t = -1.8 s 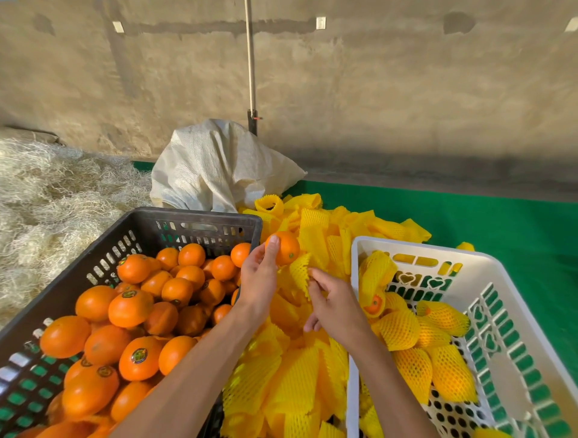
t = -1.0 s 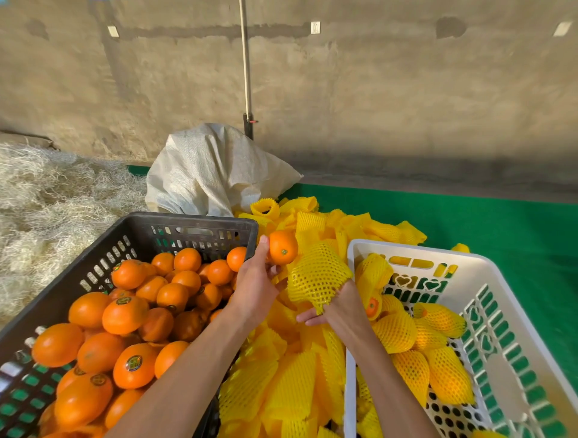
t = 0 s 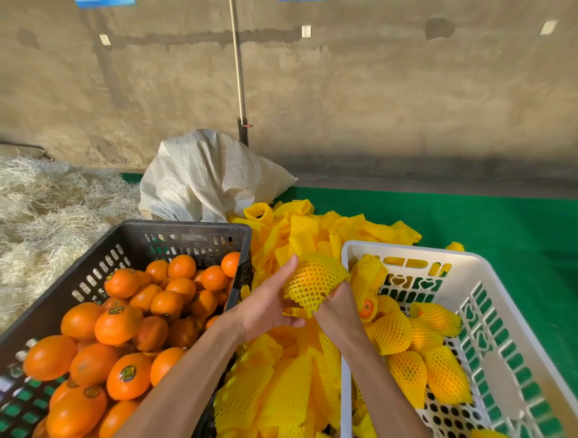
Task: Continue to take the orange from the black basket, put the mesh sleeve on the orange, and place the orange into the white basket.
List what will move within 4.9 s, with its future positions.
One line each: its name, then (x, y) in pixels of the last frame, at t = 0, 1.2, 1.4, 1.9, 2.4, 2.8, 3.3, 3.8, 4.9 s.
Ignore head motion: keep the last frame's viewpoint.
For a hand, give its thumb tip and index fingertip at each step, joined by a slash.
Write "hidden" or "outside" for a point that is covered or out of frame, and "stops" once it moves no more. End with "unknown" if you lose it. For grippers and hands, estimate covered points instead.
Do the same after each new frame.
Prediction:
orange: (310, 280) (306, 290) (311, 279) (293, 276) (329, 273) hidden hidden hidden hidden
yellow mesh sleeve: (316, 281) (313, 289) (316, 279) (292, 272) (321, 271) (351, 295) (385, 322) stops
left hand: (299, 256)/(318, 269) (289, 262)/(306, 293) (320, 281)/(312, 272) (277, 247)/(292, 277) (278, 249)/(298, 264) (313, 363)/(292, 327) (285, 303)/(280, 304) (216, 335)/(214, 337) (214, 343)/(208, 337)
right hand: (300, 286)/(298, 272) (306, 281)/(296, 279) (322, 277)/(315, 269) (301, 281)/(332, 245) (311, 277)/(342, 255) (370, 292)/(395, 292) (304, 326)/(300, 321) (286, 310)/(293, 305) (285, 305)/(290, 290)

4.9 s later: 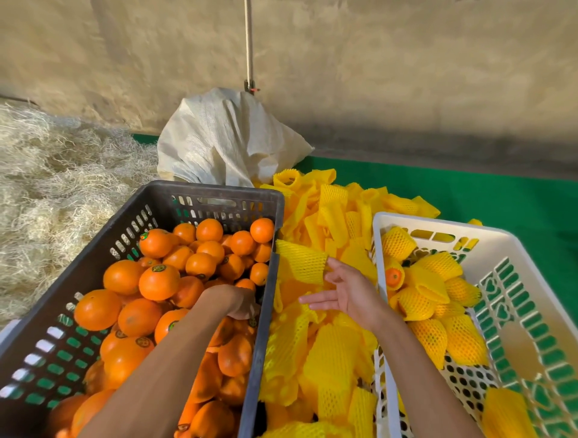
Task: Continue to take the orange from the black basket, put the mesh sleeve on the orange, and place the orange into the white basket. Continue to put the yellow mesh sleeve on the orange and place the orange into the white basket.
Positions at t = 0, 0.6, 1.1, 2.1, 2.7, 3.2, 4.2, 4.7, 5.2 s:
orange: (244, 305) (271, 233) (301, 249) (285, 238) (318, 248) (330, 268) (329, 258) (331, 247) (339, 251)
yellow mesh sleeve: (302, 263) (326, 231) (326, 252) (330, 259) (340, 267) (345, 272) (335, 257) (339, 246) (347, 252)
left hand: (249, 303)/(241, 298) (249, 205)/(269, 217) (288, 217)/(306, 225) (277, 217)/(292, 222) (331, 258)/(322, 226) (328, 271)/(335, 246) (323, 238)/(327, 241) (326, 239)/(319, 234) (337, 243)/(333, 223)
right hand: (323, 271)/(324, 258) (337, 261)/(349, 244) (323, 272)/(314, 254) (332, 280)/(333, 272) (341, 266)/(320, 263) (342, 261)/(323, 256) (349, 260)/(337, 251) (343, 254)/(334, 266) (387, 245)/(356, 265)

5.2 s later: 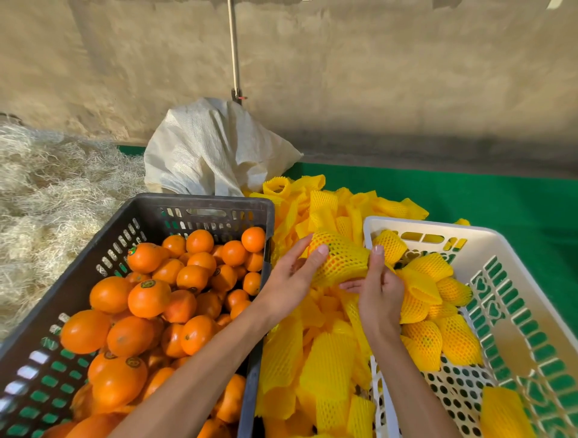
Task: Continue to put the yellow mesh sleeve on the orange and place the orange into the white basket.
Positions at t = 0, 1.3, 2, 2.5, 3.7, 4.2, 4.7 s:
orange: hidden hidden (244, 286) (281, 236) (308, 276) (314, 286) (309, 269)
yellow mesh sleeve: hidden hidden hidden hidden (321, 254) (335, 266) (347, 260)
left hand: (328, 250)/(323, 231) (251, 243)/(254, 241) (251, 286)/(246, 276) (284, 235)/(272, 217) (335, 268)/(324, 259) (337, 284)/(336, 281) (309, 250)/(319, 249)
right hand: (378, 251)/(348, 271) (360, 276)/(368, 264) (310, 307)/(310, 297) (304, 315)/(295, 318) (322, 291)/(327, 252) (336, 288)/(334, 298) (345, 288)/(336, 283)

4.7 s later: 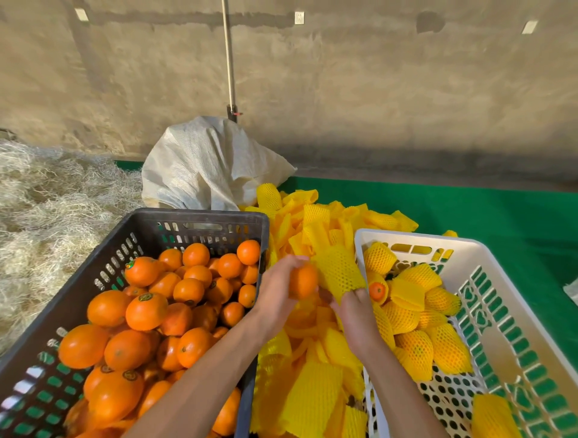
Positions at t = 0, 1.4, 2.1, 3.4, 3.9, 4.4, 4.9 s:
orange: (303, 280) (316, 285) (333, 283) (322, 280) (385, 270) hidden hidden
yellow mesh sleeve: (339, 272) (336, 285) (348, 282) (320, 280) (385, 266) (413, 329) (413, 329)
left hand: (303, 262)/(311, 261) (316, 259)/(324, 262) (340, 286)/(333, 260) (319, 253)/(314, 264) (249, 235)/(250, 230) (243, 325)/(229, 339) (237, 321)/(235, 306)
right hand: (338, 299)/(328, 294) (325, 299)/(320, 280) (333, 277)/(329, 264) (310, 291)/(346, 245) (367, 275)/(402, 256) (302, 299)/(307, 280) (294, 308)/(295, 293)

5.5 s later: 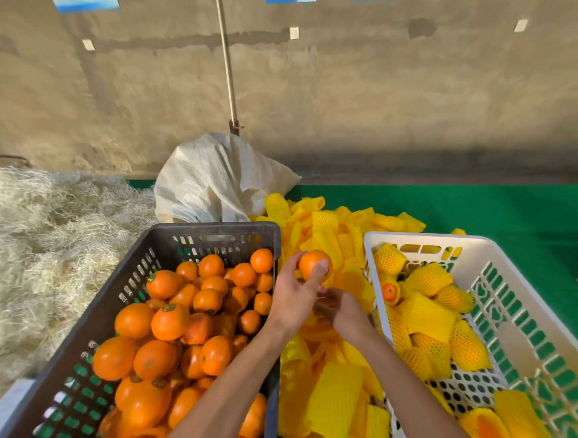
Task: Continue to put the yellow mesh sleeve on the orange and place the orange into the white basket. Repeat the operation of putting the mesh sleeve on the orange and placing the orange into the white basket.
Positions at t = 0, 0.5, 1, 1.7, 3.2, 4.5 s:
orange: (315, 266) (301, 263) (304, 266) (317, 275) (313, 279) (304, 265)
yellow mesh sleeve: hidden hidden hidden (337, 274) (329, 293) (350, 281)
left hand: (323, 260)/(312, 253) (297, 252)/(300, 242) (301, 253)/(304, 246) (355, 285)/(312, 254) (330, 289)/(316, 259) (317, 272)/(304, 246)
right hand: (314, 305)/(313, 301) (316, 317)/(308, 301) (313, 311)/(307, 303) (343, 280)/(342, 272) (328, 304)/(315, 307) (347, 287)/(344, 299)

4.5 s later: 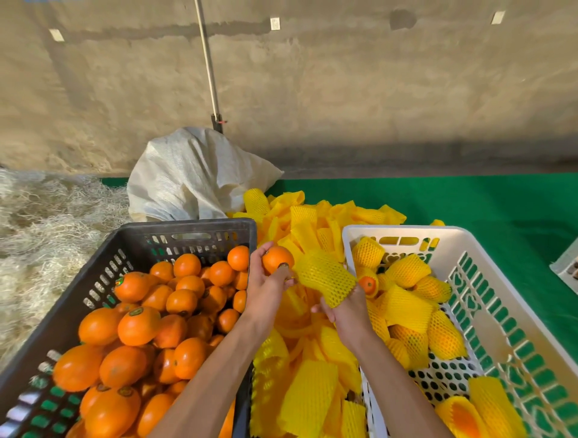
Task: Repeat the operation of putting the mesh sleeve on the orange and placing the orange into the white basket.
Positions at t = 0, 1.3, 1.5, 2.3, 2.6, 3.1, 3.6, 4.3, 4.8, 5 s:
orange: (277, 261) (300, 275) (310, 284) (325, 291) (324, 295) (307, 273) (314, 281) hidden hidden hidden
yellow mesh sleeve: (324, 276) (330, 280) (323, 282) (328, 288) (325, 290) (304, 273) (311, 280) (417, 351) stops
yellow mesh sleeve: (309, 397) (309, 397) (309, 397) (309, 397) (309, 397) (309, 397) (309, 397) (296, 397) (293, 268) (280, 257)
left hand: (291, 268)/(278, 242) (307, 271)/(305, 258) (306, 264)/(315, 254) (334, 281)/(334, 276) (336, 286)/(335, 281) (300, 247)/(309, 254) (291, 247)/(290, 265) (321, 371)/(309, 364) (271, 249)/(273, 249) (250, 247)/(252, 244)
right hand: (321, 282)/(319, 294) (321, 281)/(324, 267) (309, 282)/(318, 269) (340, 275)/(318, 271) (331, 275)/(312, 270) (330, 266)/(322, 259) (306, 282)/(319, 257) (351, 273)/(350, 266) (320, 285)/(317, 295) (316, 285)/(309, 280)

